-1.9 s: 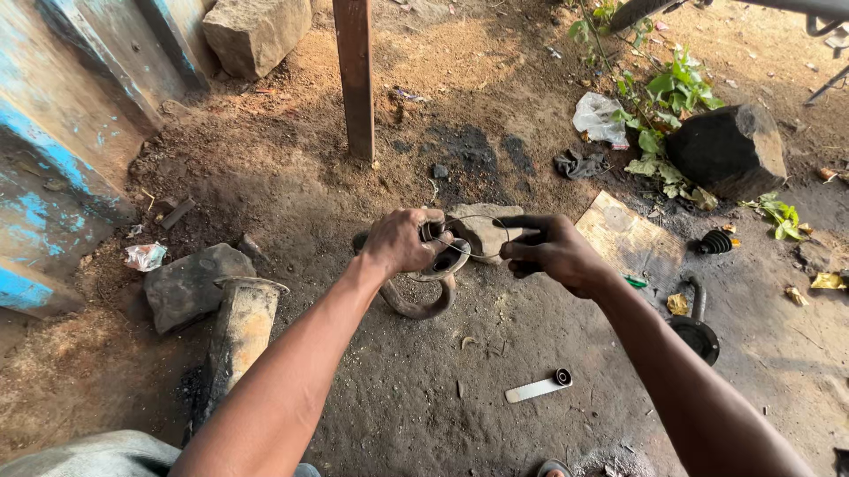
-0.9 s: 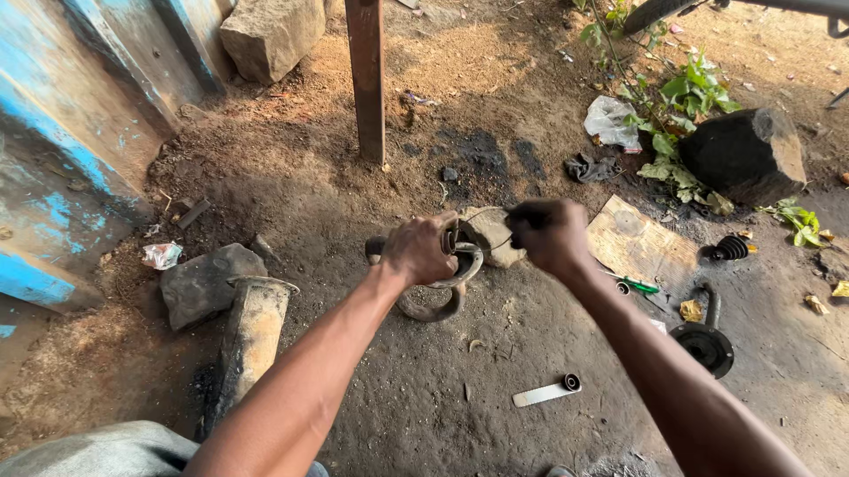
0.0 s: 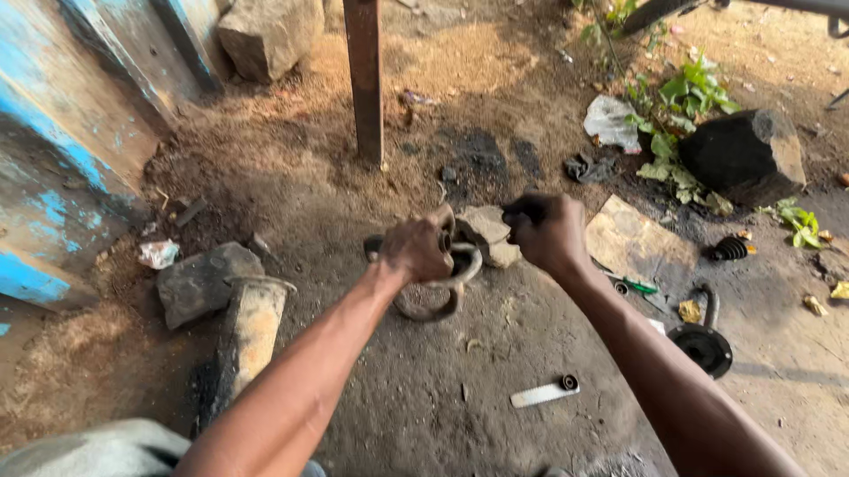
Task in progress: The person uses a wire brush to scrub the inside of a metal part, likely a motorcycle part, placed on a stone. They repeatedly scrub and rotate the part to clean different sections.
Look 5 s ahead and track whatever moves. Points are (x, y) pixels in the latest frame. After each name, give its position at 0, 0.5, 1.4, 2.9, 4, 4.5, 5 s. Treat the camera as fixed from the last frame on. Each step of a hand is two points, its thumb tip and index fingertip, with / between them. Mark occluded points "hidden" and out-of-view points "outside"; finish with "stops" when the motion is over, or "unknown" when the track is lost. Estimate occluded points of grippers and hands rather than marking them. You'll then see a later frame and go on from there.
left hand: (443, 263)/(446, 215) (460, 263)/(452, 216) (446, 251)/(450, 221) (468, 268)/(457, 241) (463, 255)/(455, 212) (457, 260)/(458, 217) (459, 258)/(448, 242)
right hand: (505, 227)/(495, 221) (499, 237)/(479, 235) (492, 245)/(476, 238) (524, 228)/(499, 227) (514, 239)/(495, 227) (512, 237)/(497, 229) (518, 231)/(502, 224)

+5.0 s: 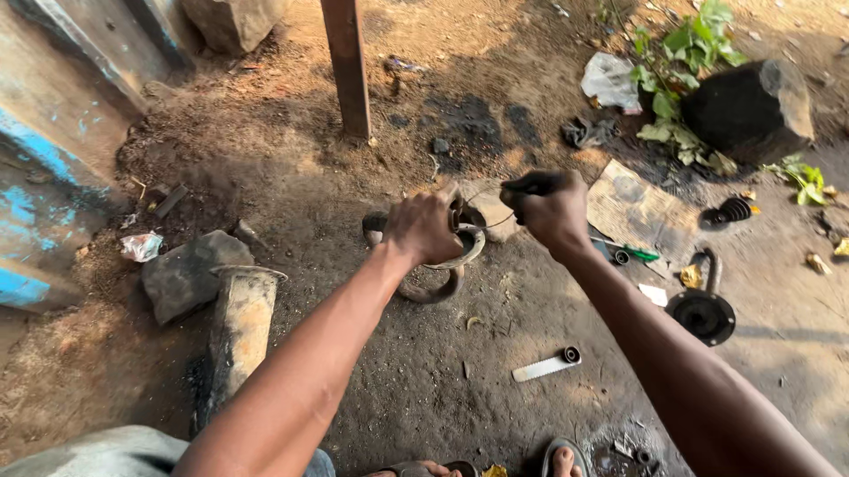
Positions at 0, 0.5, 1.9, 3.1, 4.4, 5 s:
thin metal wire: (494, 223) hidden (492, 225) hidden (569, 168) (616, 186)
left hand: (456, 235)/(443, 219) (465, 240)/(447, 201) (466, 235)/(454, 214) (474, 238)/(461, 225) (445, 240)/(449, 205) (445, 245)/(447, 197)
right hand: (517, 205)/(499, 198) (509, 214)/(494, 208) (515, 204)/(496, 208) (498, 231)/(482, 218) (628, 185)/(622, 180) (733, 189)/(725, 182)

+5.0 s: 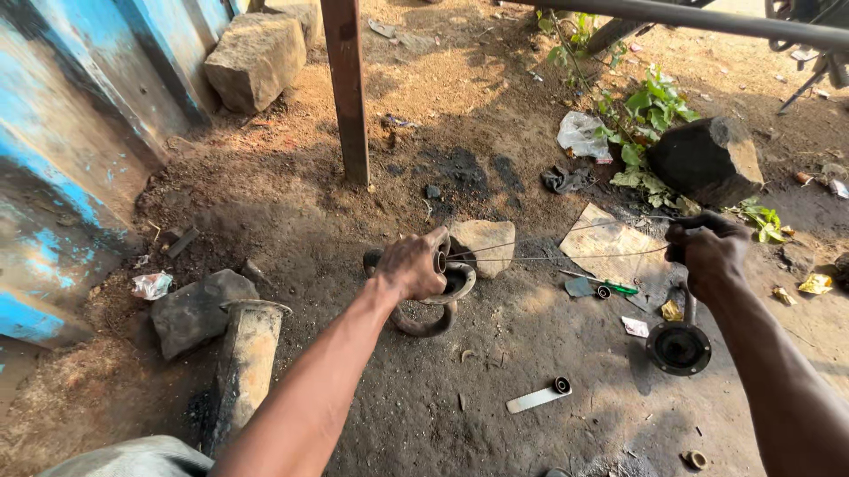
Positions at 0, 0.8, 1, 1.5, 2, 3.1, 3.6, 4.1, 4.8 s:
curved metal exhaust pipe with flange: (424, 290) (417, 288) (427, 291) (407, 231) (435, 259) (495, 180) (519, 196) (527, 211) (526, 213)
thin metal wire: (590, 228) (634, 356) (611, 329) stops
left hand: (438, 282)/(439, 238) (421, 272)/(416, 217) (443, 287)/(434, 219) (465, 278)/(503, 235) (454, 303)/(483, 294) (388, 241)/(391, 235) (412, 241)/(412, 234) stops
right hand: (692, 229)/(684, 223) (669, 318)/(684, 319) (589, 314)/(594, 312) (522, 279)/(518, 284) (529, 272)/(525, 280) (540, 209)/(530, 218) (546, 240)/(542, 241) (532, 275)/(524, 279) (533, 272)/(519, 276)

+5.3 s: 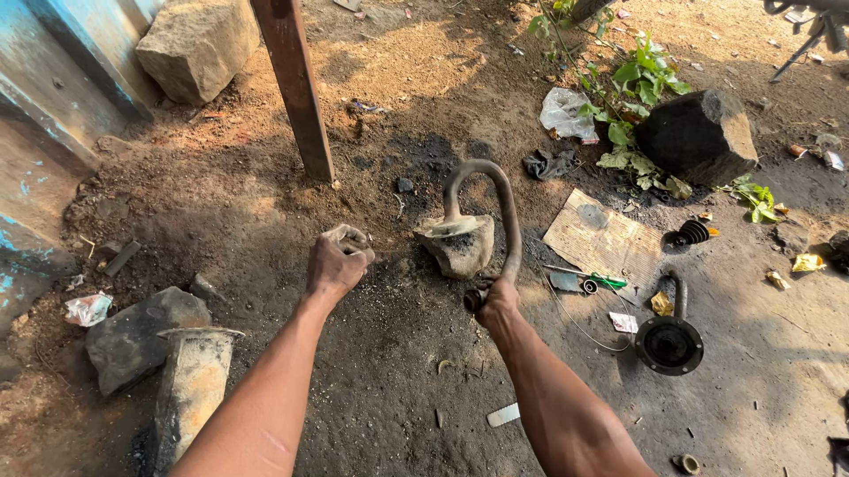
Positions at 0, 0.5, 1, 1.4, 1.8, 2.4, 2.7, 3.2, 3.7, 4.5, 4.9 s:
curved metal exhaust pipe with flange: (492, 203) (489, 200) (484, 209) (494, 172) (485, 178) (486, 164) (486, 186) (489, 185) (492, 189) (490, 208) (487, 178)
left hand: (365, 256)/(363, 244) (369, 256)/(366, 245) (371, 251)/(368, 237) (364, 246)/(362, 233) (364, 241)/(361, 231) (358, 245)/(353, 230) (357, 239)/(353, 229) stops
right hand: (495, 271)/(487, 271) (503, 257)/(484, 267) (494, 269)/(485, 276) (482, 255)/(481, 256) (481, 259)/(483, 256) (478, 253)/(481, 251) (481, 261)/(482, 260) (490, 260)/(486, 258) (493, 263)/(492, 261) (498, 274)/(490, 275) (492, 261)/(490, 259)

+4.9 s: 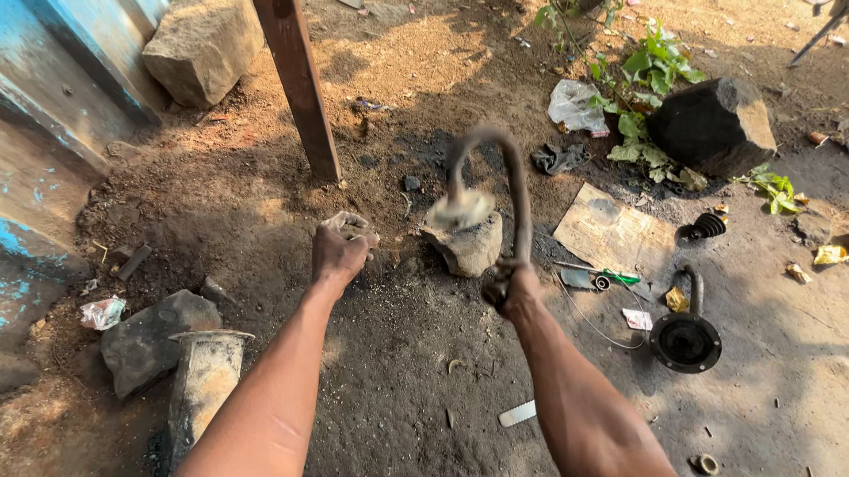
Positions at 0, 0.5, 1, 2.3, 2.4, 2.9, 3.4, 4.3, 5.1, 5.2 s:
curved metal exhaust pipe with flange: (500, 179) (454, 185) (424, 269) (404, 302) (399, 294) (483, 140) (516, 176) (501, 196) stops
left hand: (368, 240)/(364, 227) (379, 227)/(377, 210) (425, 243)/(407, 250) (355, 257)/(370, 268) (342, 255)/(360, 264) (412, 247)/(408, 226) (388, 253)/(383, 227) (367, 259)/(364, 252) (371, 260)/(368, 255) (376, 260)/(370, 252)
right hand: (506, 263)/(505, 261) (480, 223)/(488, 231) (427, 250)/(421, 259) (454, 284)/(433, 309) (448, 272)/(432, 294) (535, 173)/(533, 169) (565, 191)/(561, 202) (564, 188)/(553, 194) (556, 199)/(548, 200) (562, 203)/(554, 203)

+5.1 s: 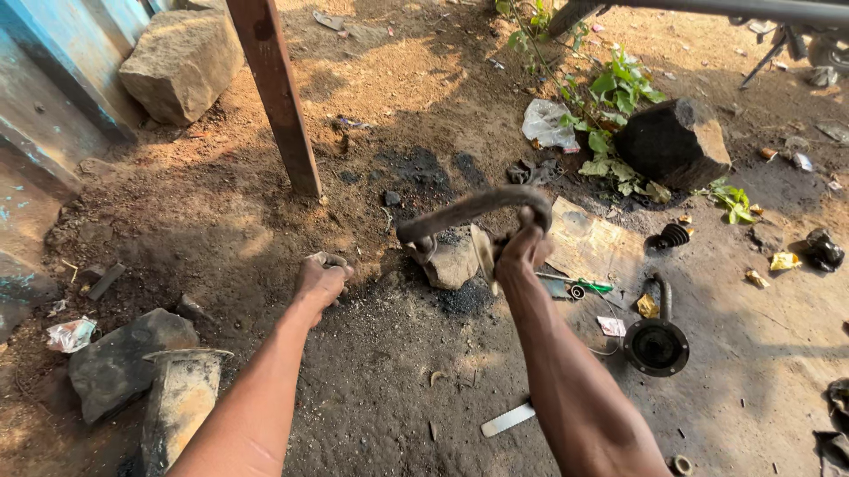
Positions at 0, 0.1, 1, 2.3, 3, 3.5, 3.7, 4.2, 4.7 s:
curved metal exhaust pipe with flange: (478, 211) (481, 207) (483, 211) (500, 219) (494, 214) (408, 235) (403, 234) (365, 290) (398, 313)
thin metal wire: (598, 351) (598, 351) (598, 351) (598, 351) (598, 351) (598, 351) (598, 351) (598, 351) (561, 322)
left hand: (349, 273)/(347, 268) (354, 273)/(349, 265) (419, 251)/(412, 229) (375, 251)/(360, 238) (384, 257)/(364, 234) (371, 253)/(361, 249) (373, 249)/(358, 240) (350, 237)/(328, 255) (391, 272)/(390, 277)
right hand: (529, 210)/(521, 211) (534, 214)/(527, 214) (528, 205)/(525, 206) (550, 225)/(549, 233) (545, 230)/(542, 238) (459, 247)/(448, 272) (460, 261)/(444, 276) (522, 250)/(469, 261) (559, 345)/(573, 340)

